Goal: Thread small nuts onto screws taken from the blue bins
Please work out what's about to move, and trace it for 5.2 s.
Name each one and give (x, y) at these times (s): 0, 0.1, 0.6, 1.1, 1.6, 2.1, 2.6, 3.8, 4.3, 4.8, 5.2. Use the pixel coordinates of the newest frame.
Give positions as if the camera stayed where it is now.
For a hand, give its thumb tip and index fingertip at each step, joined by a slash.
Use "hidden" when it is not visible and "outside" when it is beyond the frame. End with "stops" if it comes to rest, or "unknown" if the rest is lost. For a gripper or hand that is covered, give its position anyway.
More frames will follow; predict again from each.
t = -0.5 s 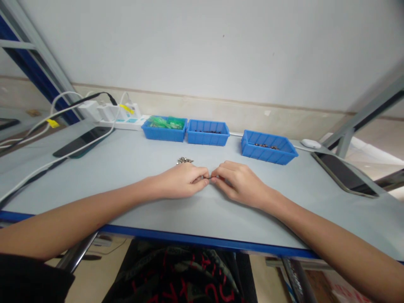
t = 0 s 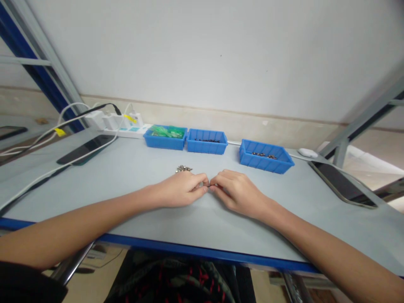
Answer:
small silver screw: (209, 185) (209, 186) (208, 185) (208, 184) (209, 184) (209, 183) (209, 185) (208, 175) (212, 158) hidden hidden
left hand: (206, 190)/(203, 193) (207, 191)/(204, 191) (205, 189)/(201, 195) (206, 188)/(202, 193) (207, 188)/(204, 191) (207, 188)/(204, 192) (206, 187)/(203, 193) (206, 179)/(203, 187) (180, 164)/(181, 163) (185, 173)/(186, 168) (184, 174)/(186, 170)
right hand: (213, 188)/(212, 191) (212, 187)/(213, 191) (213, 188)/(211, 189) (213, 188)/(211, 186) (215, 184)/(213, 185) (212, 187)/(213, 187) (213, 186)/(212, 186) (214, 176)/(212, 178) (209, 162)/(208, 158) (193, 178)/(192, 177) (195, 180)/(194, 179)

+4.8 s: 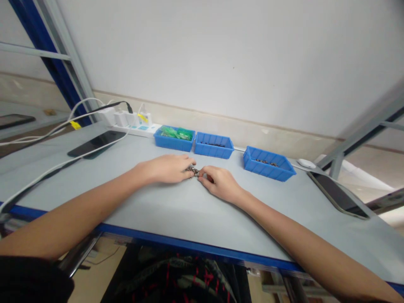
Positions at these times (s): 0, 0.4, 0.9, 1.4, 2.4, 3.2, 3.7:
small silver screw: (198, 174) (199, 176) (204, 179) (204, 181) (205, 178) (210, 185) (212, 185)
left hand: (195, 174)/(195, 169) (194, 175)/(194, 171) (193, 175)/(195, 168) (193, 172)/(197, 158) (205, 182)/(203, 181) (210, 183)/(206, 195) (211, 184)/(207, 196)
right hand: (201, 180)/(200, 179) (203, 181)/(202, 180) (205, 182)/(204, 178) (208, 181)/(207, 183) (210, 178)/(210, 181) (215, 182)/(212, 183) (220, 181)/(217, 179)

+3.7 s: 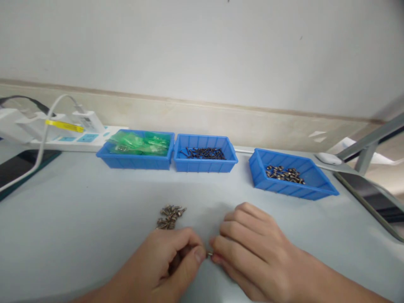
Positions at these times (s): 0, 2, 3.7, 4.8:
small silver screw: (210, 254) (211, 266) (212, 269) (210, 261)
left hand: (206, 251)/(201, 272) (207, 271)/(213, 274) (204, 279)/(204, 285) (206, 263)/(202, 274)
right hand: (225, 251)/(217, 246) (228, 260)/(218, 269) (225, 273)/(221, 272) (221, 268)/(219, 267)

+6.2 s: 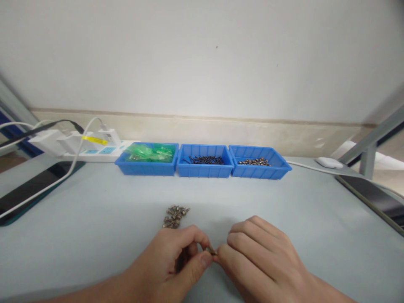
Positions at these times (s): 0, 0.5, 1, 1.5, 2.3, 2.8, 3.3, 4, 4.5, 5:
small silver screw: hidden hidden hidden hidden (201, 220) (207, 228) (199, 255) (197, 245) (205, 251) (203, 247)
left hand: (210, 255)/(207, 268) (207, 252)/(211, 266) (175, 231)/(184, 236) (171, 208)/(173, 209) (174, 223)/(178, 224) (192, 254)/(199, 241) (202, 255)/(199, 263) (202, 250)/(195, 265) (202, 258)/(195, 277) (202, 259)/(206, 260)
right hand: (229, 263)/(216, 259) (231, 248)/(224, 248) (264, 179)/(263, 176) (214, 227)/(205, 215) (207, 222)/(202, 209) (211, 236)/(203, 232) (201, 265)/(178, 240) (206, 254)/(203, 253) (208, 257)/(200, 252) (214, 252)/(209, 252)

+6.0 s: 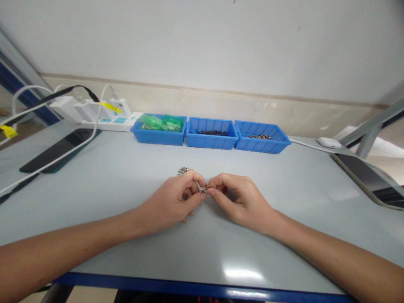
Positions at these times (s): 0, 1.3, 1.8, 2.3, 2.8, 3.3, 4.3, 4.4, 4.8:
small silver screw: (205, 189) (210, 195) (209, 196) (207, 195) (207, 194) (207, 196) stops
left hand: (208, 196)/(205, 191) (208, 200)/(205, 203) (209, 201)/(208, 206) (208, 198)/(210, 204) (207, 194)/(205, 204) (206, 199)/(208, 204) (205, 198)/(205, 207) stops
right hand: (212, 193)/(210, 197) (216, 199)/(212, 200) (212, 194)/(218, 206) (213, 196)/(223, 210) (212, 193)/(211, 200) (211, 194)/(211, 207) (211, 195)/(207, 208) (211, 196)/(208, 210) (211, 194)/(212, 211)

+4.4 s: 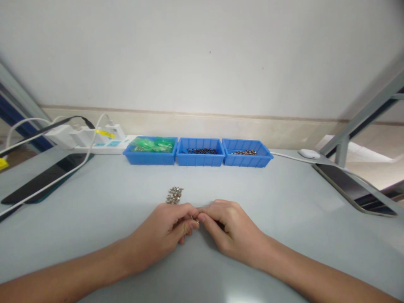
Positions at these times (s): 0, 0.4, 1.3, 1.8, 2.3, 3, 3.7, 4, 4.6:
left hand: (194, 220)/(195, 230) (194, 222)/(194, 231) (192, 218)/(198, 225) (194, 218)/(201, 219) (196, 219)/(197, 216) (177, 188)/(179, 191) (185, 206)/(187, 201) (189, 213)/(192, 209) (187, 213)/(194, 207)
right hand: (200, 217)/(198, 233) (200, 216)/(202, 234) (203, 213)/(201, 213) (207, 217)/(203, 218) (205, 217)/(203, 218) (248, 154)/(253, 143) (211, 208)/(206, 200) (206, 217)/(196, 207) (206, 217)/(202, 211)

